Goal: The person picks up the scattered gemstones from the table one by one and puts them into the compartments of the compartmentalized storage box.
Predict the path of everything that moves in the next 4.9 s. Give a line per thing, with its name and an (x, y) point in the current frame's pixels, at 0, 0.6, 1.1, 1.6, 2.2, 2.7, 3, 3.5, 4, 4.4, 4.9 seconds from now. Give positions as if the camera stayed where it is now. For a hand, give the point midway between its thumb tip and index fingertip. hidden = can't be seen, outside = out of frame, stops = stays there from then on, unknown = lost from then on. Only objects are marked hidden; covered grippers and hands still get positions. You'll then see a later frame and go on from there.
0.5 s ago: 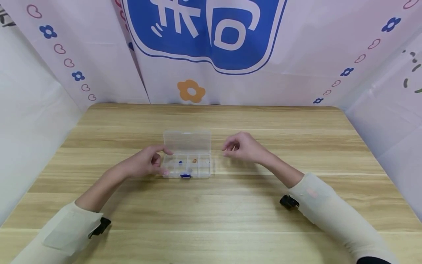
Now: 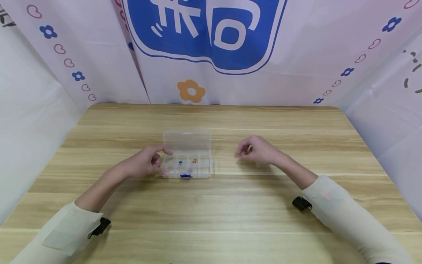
small yellow gemstone: hidden hidden hidden (243, 157) (240, 155) (236, 154) (234, 154) (230, 155) (224, 155) (219, 155) (215, 157)
right hand: (232, 158) (240, 163) (240, 162) (240, 159) (237, 157) (234, 156) (231, 155) (226, 157) (220, 157) (216, 157) (210, 160)

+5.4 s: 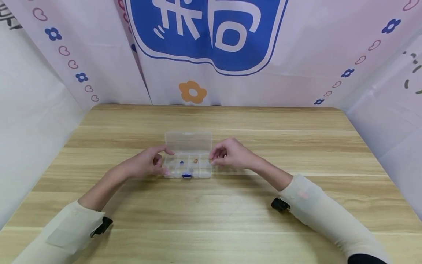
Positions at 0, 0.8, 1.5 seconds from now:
right hand: (206, 163) (201, 166) (215, 161)

